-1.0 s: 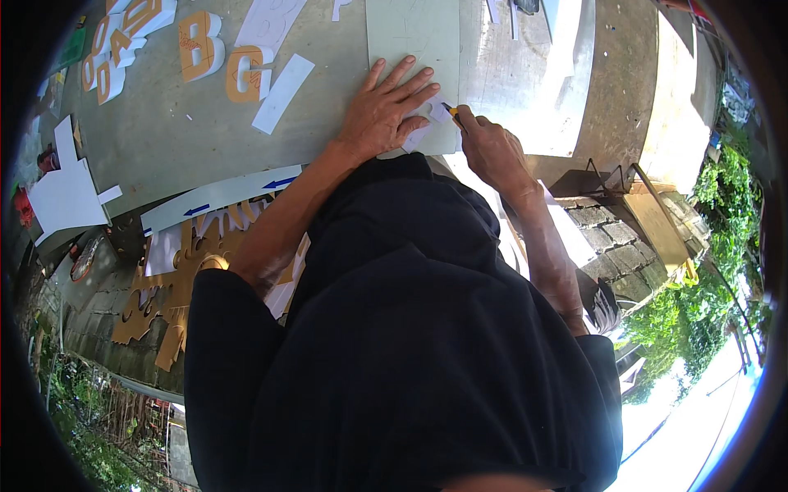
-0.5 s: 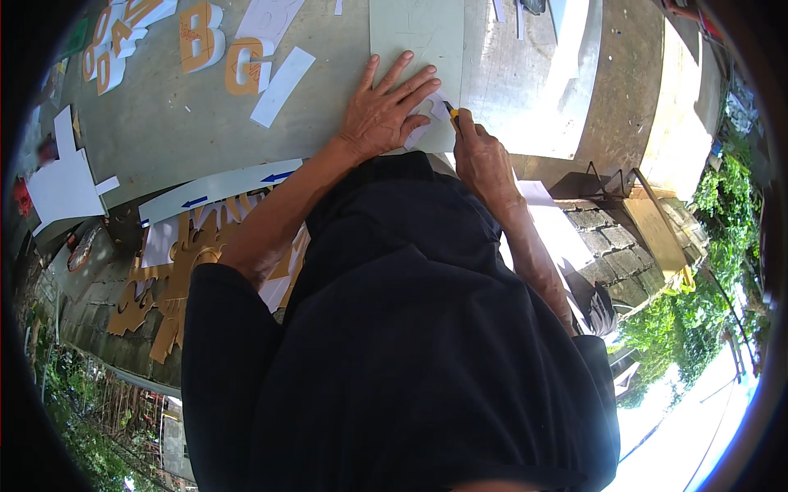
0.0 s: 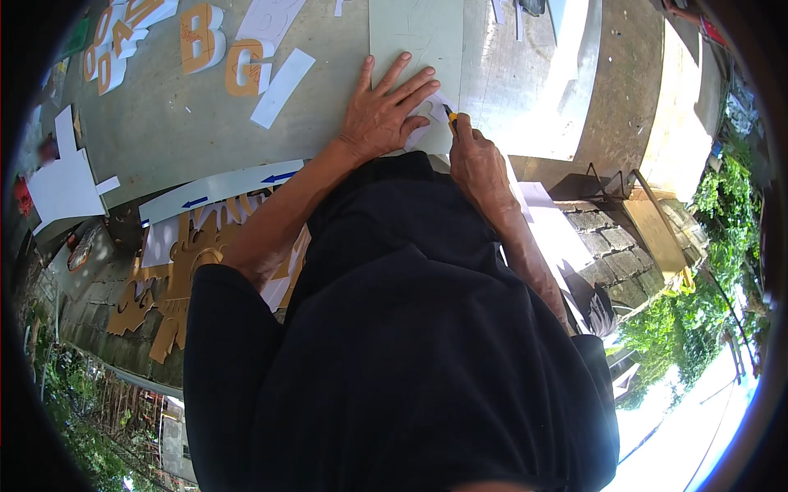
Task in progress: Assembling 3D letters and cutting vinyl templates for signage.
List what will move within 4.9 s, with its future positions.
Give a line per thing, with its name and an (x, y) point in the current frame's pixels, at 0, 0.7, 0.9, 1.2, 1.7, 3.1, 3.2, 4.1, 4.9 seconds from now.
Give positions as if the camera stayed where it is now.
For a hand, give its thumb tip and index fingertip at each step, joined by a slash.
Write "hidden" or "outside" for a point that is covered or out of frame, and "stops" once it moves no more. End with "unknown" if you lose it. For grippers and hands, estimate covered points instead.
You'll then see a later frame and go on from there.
right hand: (458, 140)/(462, 125) (469, 134)/(470, 122) (472, 131)/(471, 122) (462, 141)/(465, 126) (459, 145)/(463, 128) (470, 137)/(470, 123) (465, 142)/(467, 126) (455, 148)/(463, 128) (455, 152)/(462, 130)

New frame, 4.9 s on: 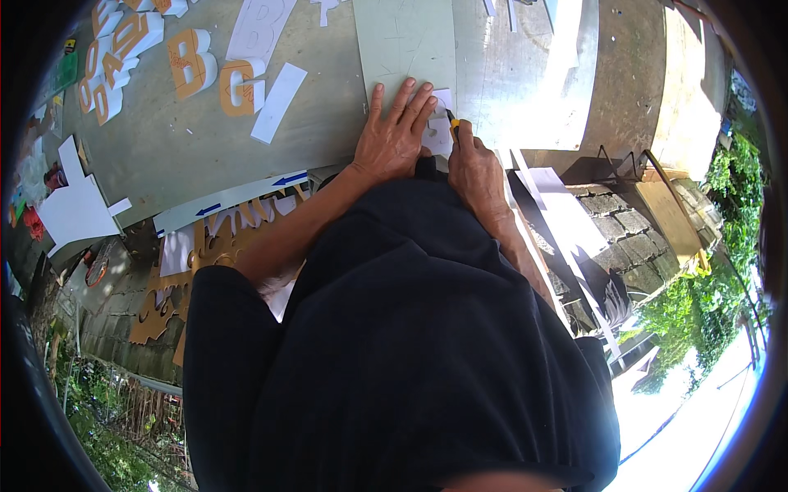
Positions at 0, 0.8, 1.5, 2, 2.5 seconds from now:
yellow and black utility knife: (454, 127) (479, 140) (475, 116) stops
white letter G template: hidden (431, 120) (419, 112) (429, 120) (418, 82)
right hand: (457, 150)/(463, 128) (478, 155)/(483, 131) (474, 114)/(470, 103) stops

